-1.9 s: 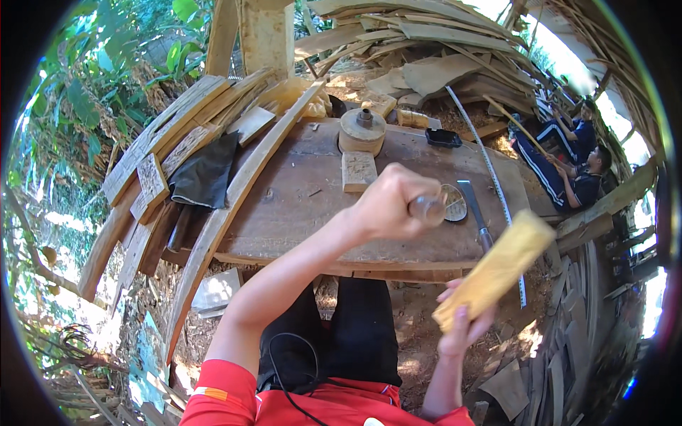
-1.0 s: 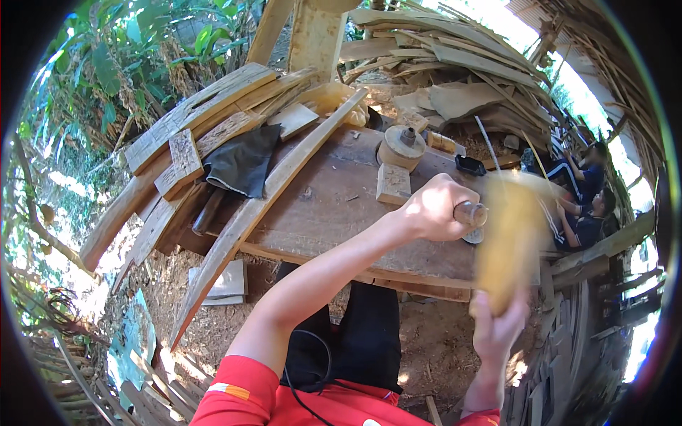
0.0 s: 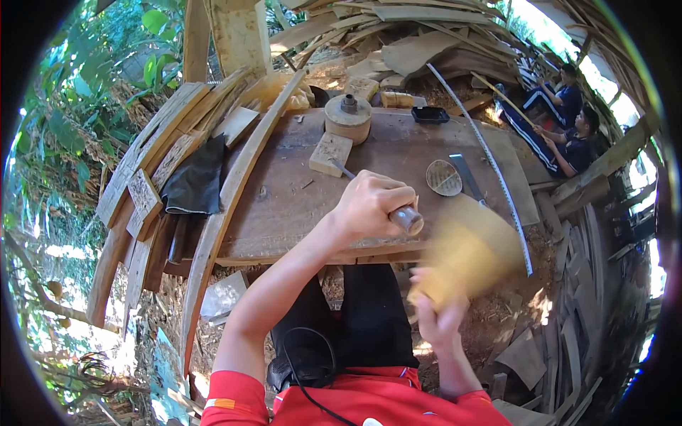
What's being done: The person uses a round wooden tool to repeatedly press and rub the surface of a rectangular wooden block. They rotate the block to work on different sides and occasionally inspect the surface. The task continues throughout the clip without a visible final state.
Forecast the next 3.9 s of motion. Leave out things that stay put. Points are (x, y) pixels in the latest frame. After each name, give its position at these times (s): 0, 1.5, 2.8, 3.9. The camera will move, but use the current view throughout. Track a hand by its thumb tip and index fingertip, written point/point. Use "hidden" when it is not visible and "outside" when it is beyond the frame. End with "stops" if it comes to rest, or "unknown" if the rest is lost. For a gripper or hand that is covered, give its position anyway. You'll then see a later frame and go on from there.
yellow wooden mallet stick: (465, 256) (418, 173) stops
narrow chisel with round wooden handle: (384, 204) (288, 180) stops
small rectangular carved wooden block: (330, 154) (330, 154) (341, 198) (350, 190)
flat round leaf-patterned piece: (443, 178) (447, 179) (365, 188) (379, 175)
left hand: (406, 210)/(398, 206) (323, 184)/(295, 145) (352, 212)/(301, 151) (357, 217)/(303, 154)
right hand: (427, 299)/(437, 276) (440, 208)/(442, 187) (345, 205)/(340, 192) (354, 196)/(353, 186)

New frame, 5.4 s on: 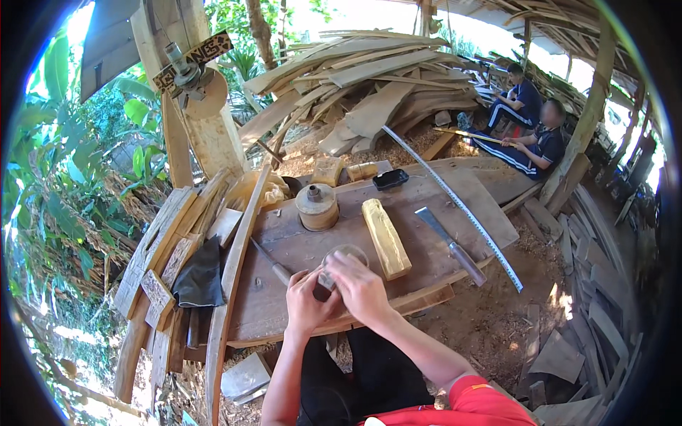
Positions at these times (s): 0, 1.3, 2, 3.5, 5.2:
flat round leaf-patterned piece: (350, 259) (343, 260) (349, 259) (344, 255) (335, 257)
left hand: (338, 290)/(327, 271) (339, 293)/(314, 269) (331, 289)/(313, 272) (296, 262)/(303, 255) (332, 287)/(307, 254)
right hand: (332, 280)/(328, 268) (335, 277)/(330, 266) (333, 282)/(330, 271) (341, 265)/(335, 256) (322, 275)/(318, 263)

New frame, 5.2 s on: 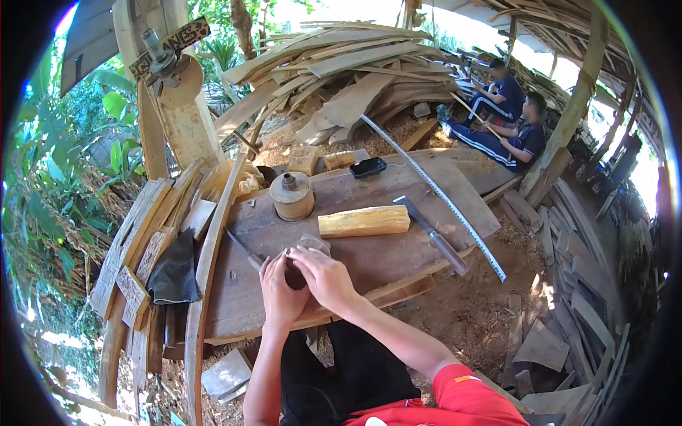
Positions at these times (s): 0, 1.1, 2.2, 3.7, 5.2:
narrow chisel with round wooden handle: (252, 257) (252, 257) (252, 257) (252, 257) (277, 191)
small rectangular carved wooden block: (295, 273) (309, 256) (304, 249) (304, 229) (304, 229)
flat round leaf-patterned piece: (312, 248) (306, 270) hidden (389, 210) (389, 210)
left hand: (310, 280)/(283, 245) (316, 278)/(260, 240) (316, 267)/(298, 243) (307, 313)/(293, 276) (302, 188)/(293, 182)
right hand: (299, 267)/(294, 255) (313, 276)/(305, 266) (375, 237)/(384, 205) (381, 227)/(379, 218) (376, 227)/(373, 220)

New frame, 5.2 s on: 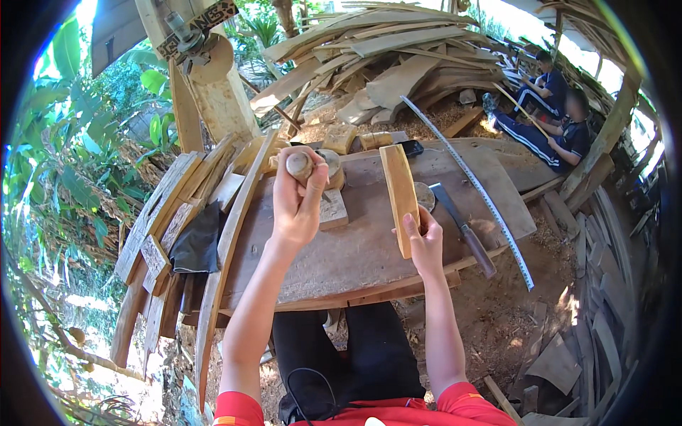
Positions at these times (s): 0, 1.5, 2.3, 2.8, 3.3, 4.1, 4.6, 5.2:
yellow wooden mallet stick: (401, 199) (546, 327) (430, 278) (407, 284) (413, 306) (387, 302) (415, 328) (415, 312)
narrow chisel with round wooden handle: (299, 168) (355, 231) (359, 248) (354, 248) (353, 253) (352, 263) (345, 248) (293, 230)
left hand: (322, 166)/(315, 159) (386, 217)/(380, 220) (391, 234)/(375, 243) (386, 234)/(371, 245) (384, 235)/(366, 247) (372, 247)/(355, 260) (361, 226)/(344, 244) (349, 214)/(314, 212)
right hand: (405, 213)/(404, 206) (481, 377)/(510, 308) (413, 332)/(436, 304) (404, 333)/(421, 315) (391, 338)/(403, 317) (377, 347)/(399, 328) (384, 346)/(414, 323) (395, 338)/(413, 326)

